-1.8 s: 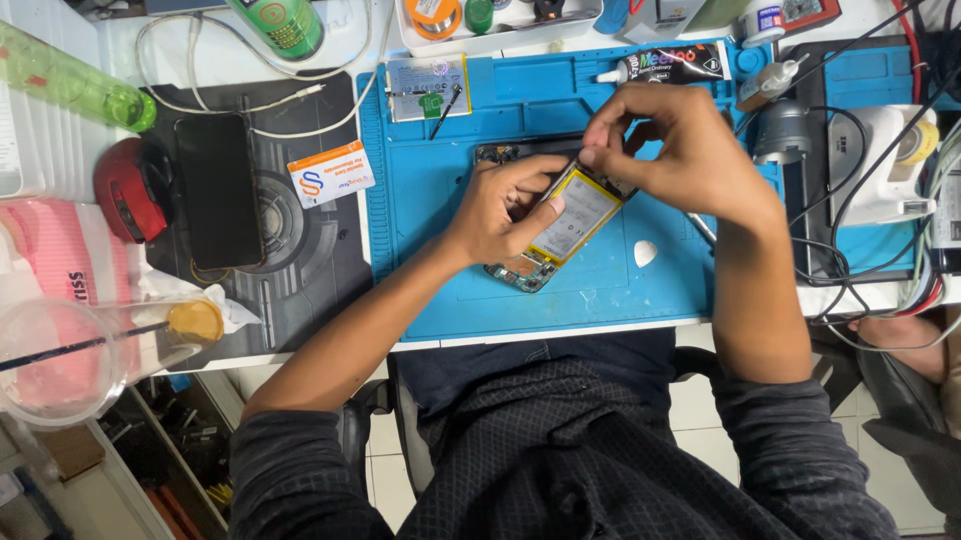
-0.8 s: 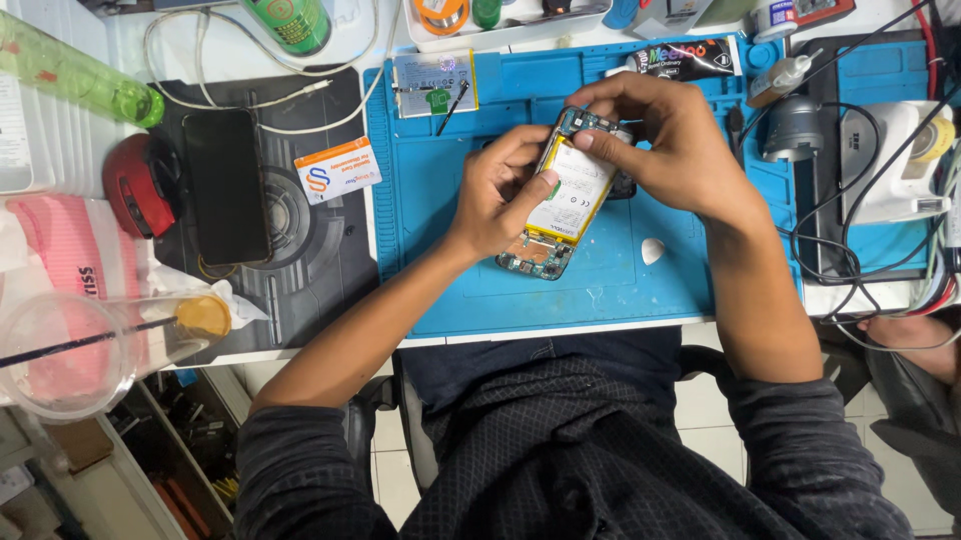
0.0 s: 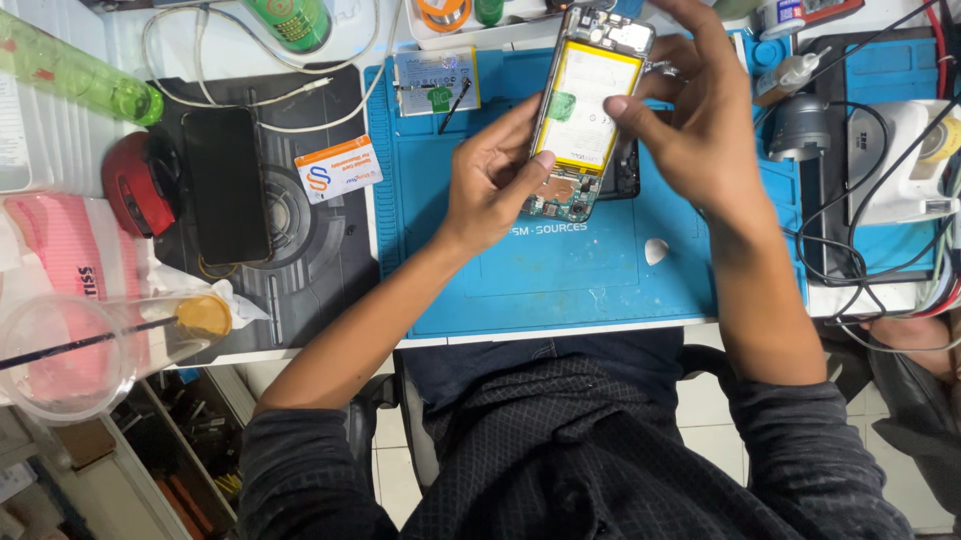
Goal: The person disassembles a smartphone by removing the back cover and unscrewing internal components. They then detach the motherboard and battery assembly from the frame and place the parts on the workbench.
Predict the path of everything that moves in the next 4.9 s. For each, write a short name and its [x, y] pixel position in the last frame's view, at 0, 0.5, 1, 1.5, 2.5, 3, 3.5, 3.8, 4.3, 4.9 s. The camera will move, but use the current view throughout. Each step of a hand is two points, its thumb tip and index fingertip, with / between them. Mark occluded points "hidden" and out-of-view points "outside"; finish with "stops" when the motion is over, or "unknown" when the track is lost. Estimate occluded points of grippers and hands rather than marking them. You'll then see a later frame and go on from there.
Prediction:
opened smartphone with yellow-edged battery: [586, 114] [585, 115] [583, 143] [535, 146] [552, 138] [547, 144] [556, 152] [568, 164] [579, 186] [571, 179]
left hand: [549, 156]/[544, 91] [551, 155]/[547, 95] [547, 164]/[561, 114] [495, 136]/[520, 96] [546, 164]/[505, 80] [537, 153]/[509, 80] [547, 168]/[517, 70] [561, 173]/[533, 73] [574, 187]/[550, 75] [567, 185]/[546, 63]
right hand: [598, 113]/[642, 12] [573, 137]/[579, 108] [578, 148]/[572, 135] [553, 148]/[566, 131] [564, 165]/[570, 163] [551, 190]/[554, 176] [570, 173]/[578, 163] [566, 218]/[592, 168] [573, 221]/[587, 205] [570, 207]/[566, 203]

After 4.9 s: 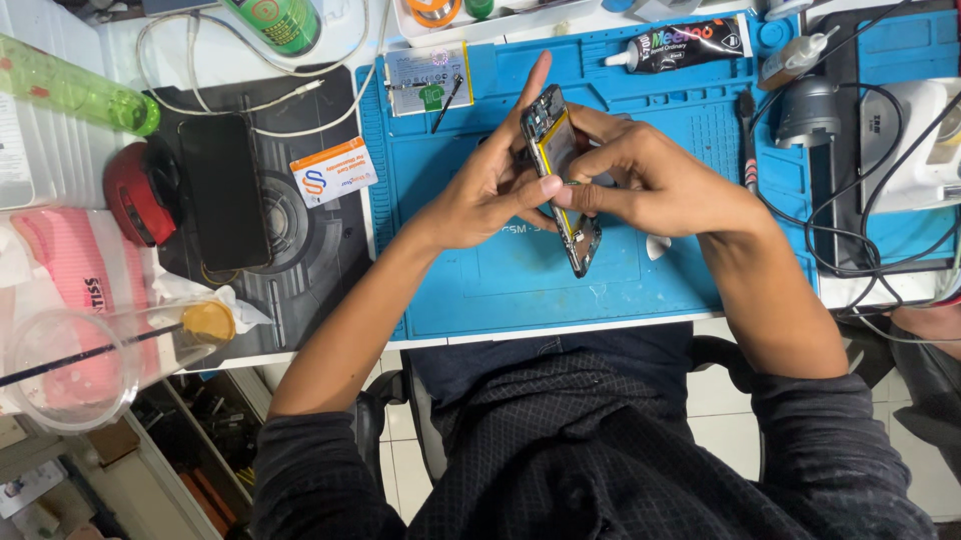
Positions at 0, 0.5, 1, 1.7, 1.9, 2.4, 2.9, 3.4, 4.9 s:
opened smartphone with yellow-edged battery: [562, 180] [564, 181] [554, 217] [550, 235] [551, 237] [554, 230] [553, 230] [552, 231] [562, 226]
left hand: [558, 186]/[532, 62] [565, 190]/[549, 61] [561, 232]/[539, 111] [561, 258]/[532, 138] [566, 258]/[535, 131] [557, 250]/[561, 142] [554, 249]/[558, 142] stops
right hand: [561, 209]/[558, 204] [569, 210]/[581, 211] [560, 250]/[556, 236] [552, 255]/[565, 245] [552, 259]/[558, 244] [559, 238]/[553, 240] [559, 233]/[575, 247] [559, 233]/[575, 249] [557, 240]/[556, 242]

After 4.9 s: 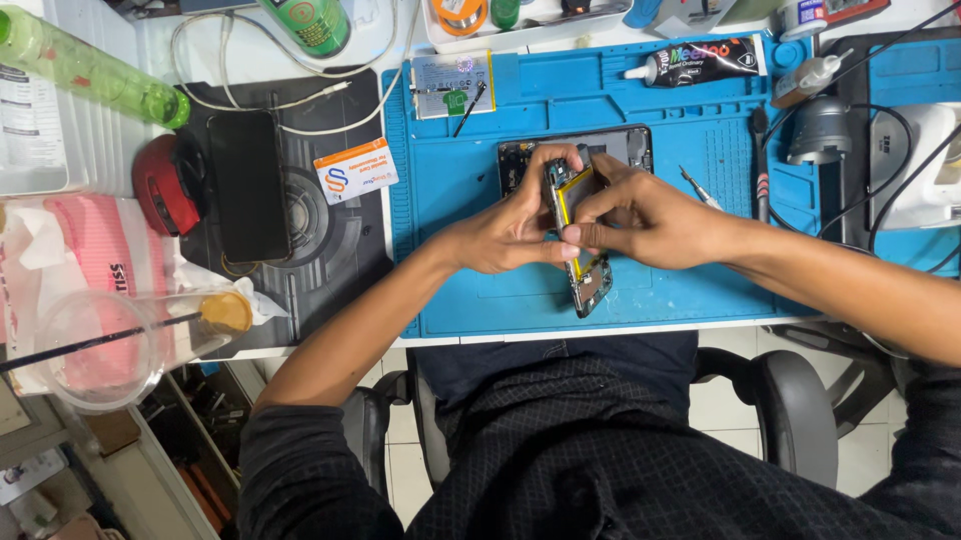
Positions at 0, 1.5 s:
opened smartphone with yellow-edged battery: [578, 231] [563, 190]
left hand: [570, 255]/[578, 156] [569, 226]/[520, 113]
right hand: [573, 244]/[571, 247] [675, 288]/[670, 269]

